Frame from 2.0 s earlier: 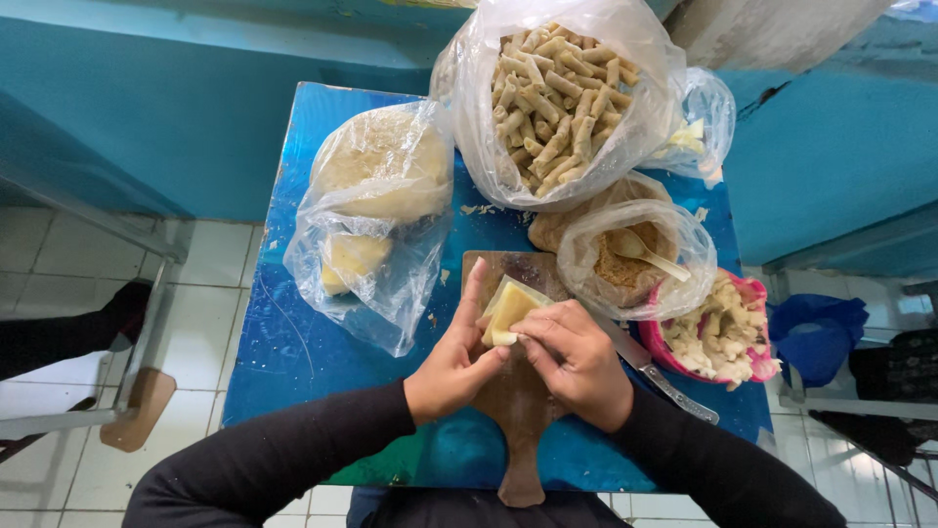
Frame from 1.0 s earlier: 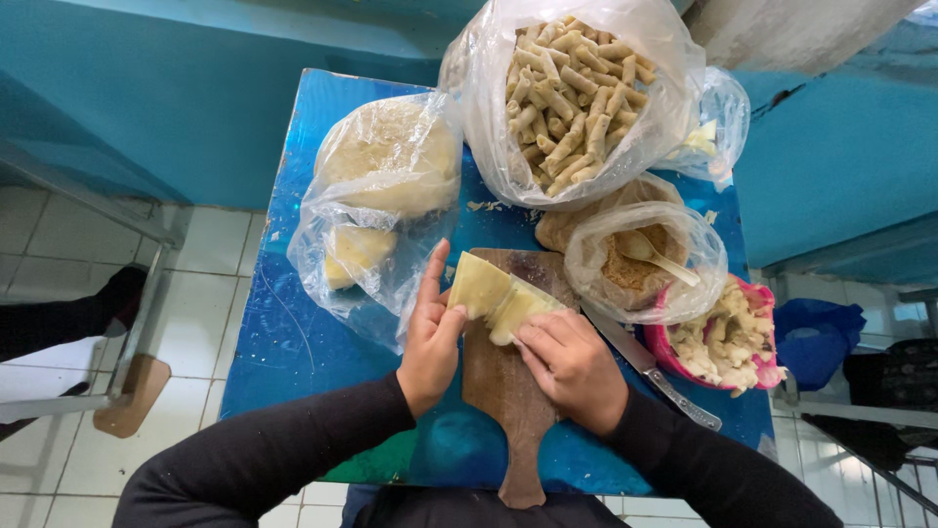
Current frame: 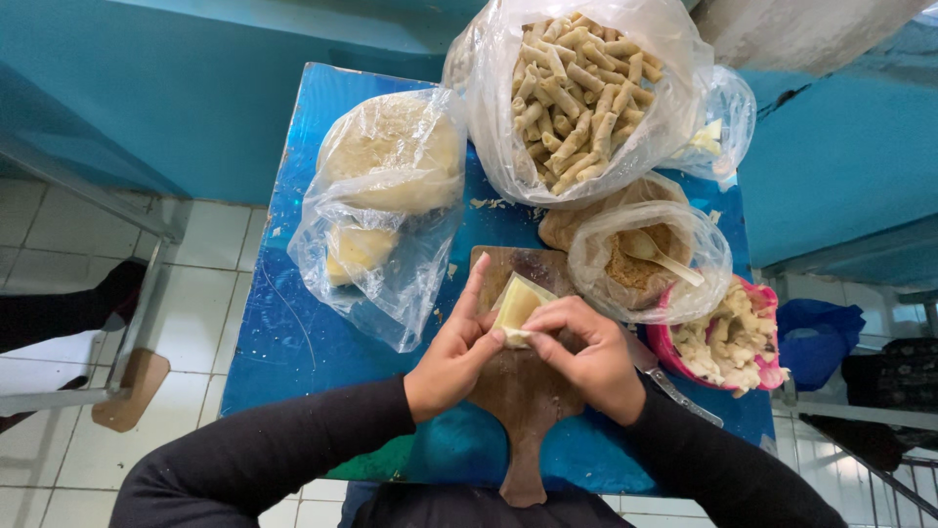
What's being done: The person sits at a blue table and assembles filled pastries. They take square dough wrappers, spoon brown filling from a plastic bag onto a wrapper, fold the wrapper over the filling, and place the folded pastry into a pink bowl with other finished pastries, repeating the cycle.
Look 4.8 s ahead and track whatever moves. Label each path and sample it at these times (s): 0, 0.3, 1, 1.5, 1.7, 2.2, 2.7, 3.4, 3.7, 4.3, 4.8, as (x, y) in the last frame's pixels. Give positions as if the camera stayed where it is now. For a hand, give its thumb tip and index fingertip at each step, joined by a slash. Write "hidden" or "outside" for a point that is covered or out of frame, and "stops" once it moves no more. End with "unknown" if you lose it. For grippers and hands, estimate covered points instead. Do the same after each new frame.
stack of square dough wrappers: (517, 307) (506, 299) (486, 286) (491, 287) (491, 287) (507, 301) (514, 310) (484, 292) (505, 303) (516, 325) (473, 340)
left hand: (503, 334)/(483, 255) (478, 320)/(460, 248) (467, 305)/(441, 243) (471, 303)/(444, 243) (469, 301)/(443, 243) (490, 312)/(464, 250) (493, 319)/(478, 261) (465, 310)/(443, 249) (489, 336)/(464, 252) (507, 349)/(486, 262) (454, 353)/(422, 281)
right hand: (541, 341)/(535, 335) (598, 298)/(594, 287) (525, 362)/(528, 348) (517, 375)/(527, 357) (527, 351)/(533, 340) (528, 341)/(540, 323) (577, 300)/(568, 299) (522, 379)/(528, 368) (517, 378)/(530, 356) (545, 339)/(539, 337) (581, 325)/(581, 318)

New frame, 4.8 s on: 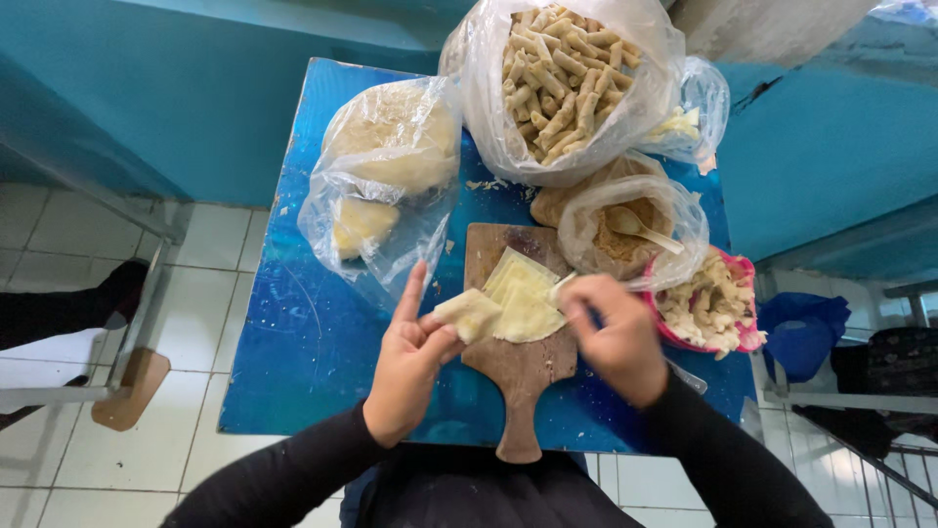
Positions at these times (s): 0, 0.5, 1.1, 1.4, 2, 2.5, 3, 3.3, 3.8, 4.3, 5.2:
stack of square dough wrappers: (469, 314) (441, 325) (514, 307) (521, 298) stops
dough wrapper for a filled roll: hidden hidden (515, 324) (527, 324) (530, 337) stops
left hand: (451, 330)/(420, 265) (436, 327)/(401, 273) (501, 315)/(477, 262) (508, 313)/(498, 261) (540, 371)/(534, 324) (522, 400)/(552, 346) (515, 398)/(540, 344) (512, 397)/(539, 343) (513, 396)/(541, 347) (513, 398)/(541, 347) (521, 378)/(521, 333)
right hand: (571, 304)/(572, 297) (527, 340)/(527, 328) (539, 309)/(546, 280) (539, 302)/(544, 265) (555, 306)/(574, 270) (712, 345)/(732, 312) (728, 338)/(703, 324) (736, 311)/(733, 281) (758, 318)/(732, 299) (715, 321)/(697, 299) (701, 325)/(702, 299)

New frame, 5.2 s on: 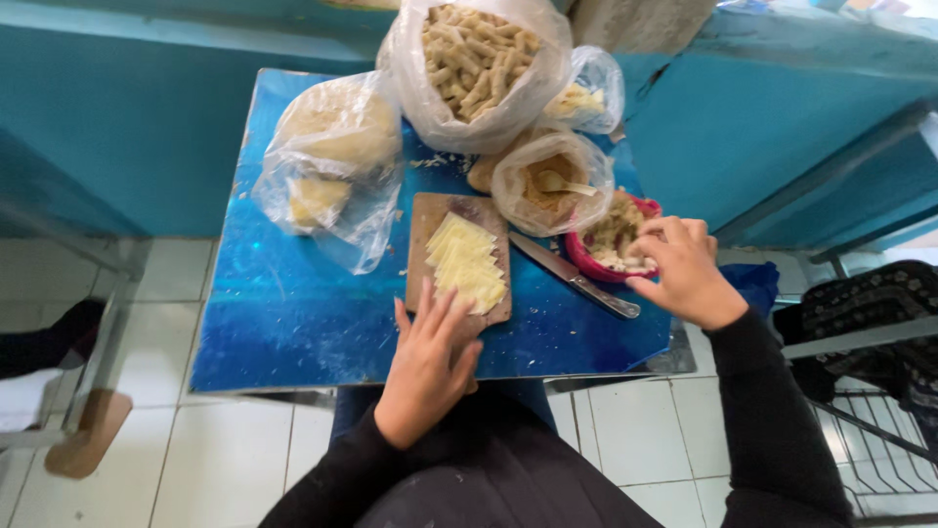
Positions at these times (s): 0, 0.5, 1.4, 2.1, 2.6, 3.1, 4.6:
left hand: (476, 346)/(470, 302) (456, 292)/(434, 250) (453, 301)/(430, 260) (455, 310)/(428, 263) stops
right hand: (631, 284)/(628, 260) (505, 291)/(456, 269) (516, 284)/(462, 283) (509, 283)/(454, 292) (494, 232)/(457, 215) (549, 298)/(490, 302) (497, 332)/(469, 304)

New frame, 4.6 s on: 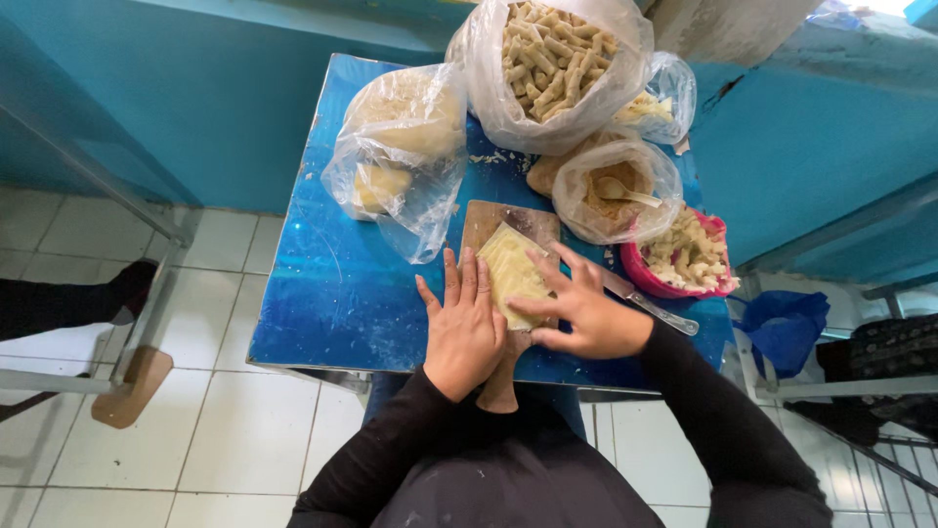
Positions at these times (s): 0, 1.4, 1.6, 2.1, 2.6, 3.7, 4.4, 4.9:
small cream plastic spoon: (627, 194) (620, 180) (620, 180) (625, 197) (548, 283) (627, 203) stops
left hand: (498, 311)/(477, 261) (489, 310)/(472, 259) (489, 308)/(472, 259) (484, 301)/(479, 271) (496, 309)/(478, 306) (492, 309)/(484, 287) (513, 300)/(510, 278) (511, 307)/(513, 280)
right hand: (540, 335)/(514, 304) (632, 174)/(634, 171) (624, 166)/(624, 164) (661, 189)/(649, 190) (583, 288)/(572, 277) (540, 301)/(548, 297) (532, 305)/(541, 300) (530, 307)/(529, 278)

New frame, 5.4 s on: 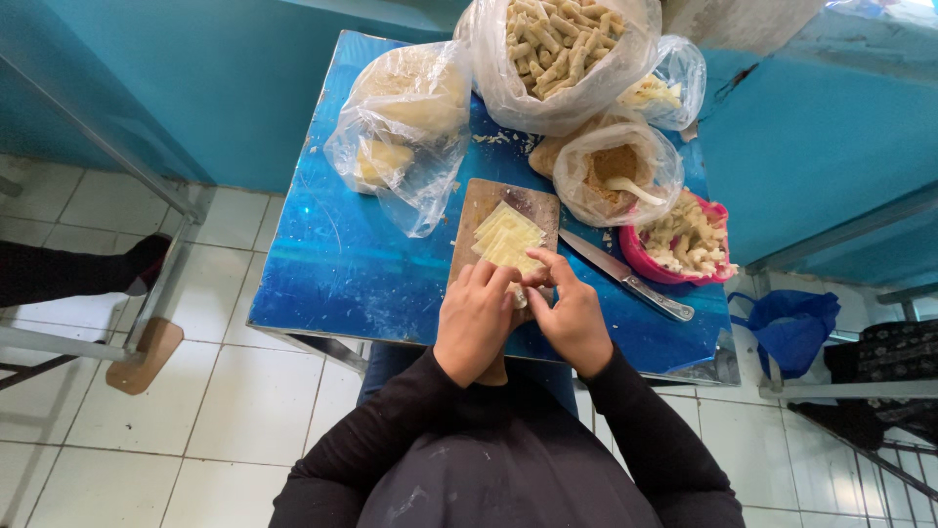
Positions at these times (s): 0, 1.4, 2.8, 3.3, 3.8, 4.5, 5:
dough wrapper for a filled roll: (519, 293) (512, 285) (511, 272) (502, 259) (612, 130) (474, 138) (494, 116)
left hand: (511, 297)/(517, 278) (499, 278)/(498, 273) (499, 276)/(499, 265) (497, 272)/(495, 249) (496, 279)/(488, 267) (495, 176)/(496, 174) (497, 137)/(493, 139)
right hand: (529, 289)/(531, 248) (528, 278)/(532, 275) (526, 276)/(523, 269) (527, 274)/(509, 256) (636, 111)/(635, 102) (641, 182)/(644, 181) (630, 175)/(635, 171)

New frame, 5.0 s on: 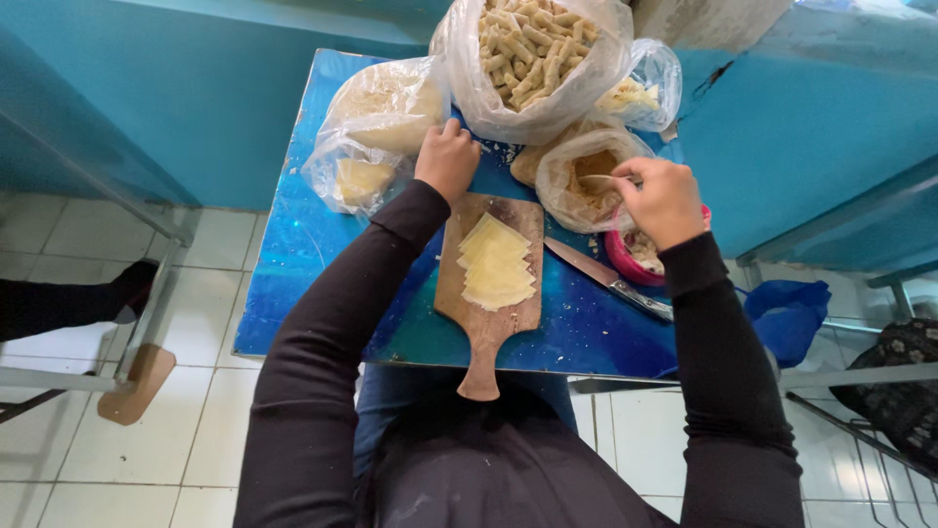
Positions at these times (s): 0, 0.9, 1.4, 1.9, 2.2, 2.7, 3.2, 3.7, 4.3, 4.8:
small cream plastic spoon: (607, 179) (618, 177) (535, 262) (558, 230) (606, 192) stops
dough wrapper for a filled roll: (473, 127) (511, 79) hidden hidden hidden hidden hidden hidden hidden hidden
left hand: (478, 147)/(474, 149) (515, 121)/(516, 78) (474, 290)/(461, 283) (479, 290)/(469, 282) (480, 283)/(481, 270) (497, 291)/(499, 271) (496, 297)/(501, 290) (500, 316)/(496, 295) (487, 279)/(487, 262) (486, 284)/(492, 279)
right hand: (612, 177)/(617, 173) (648, 157)/(636, 165) (566, 253)/(553, 255) (590, 252)/(581, 247) (608, 204)/(614, 172) (525, 291)/(535, 289) (520, 287)/(518, 272) (518, 287)/(519, 283) (515, 278)/(521, 271) (514, 284)/(508, 276)

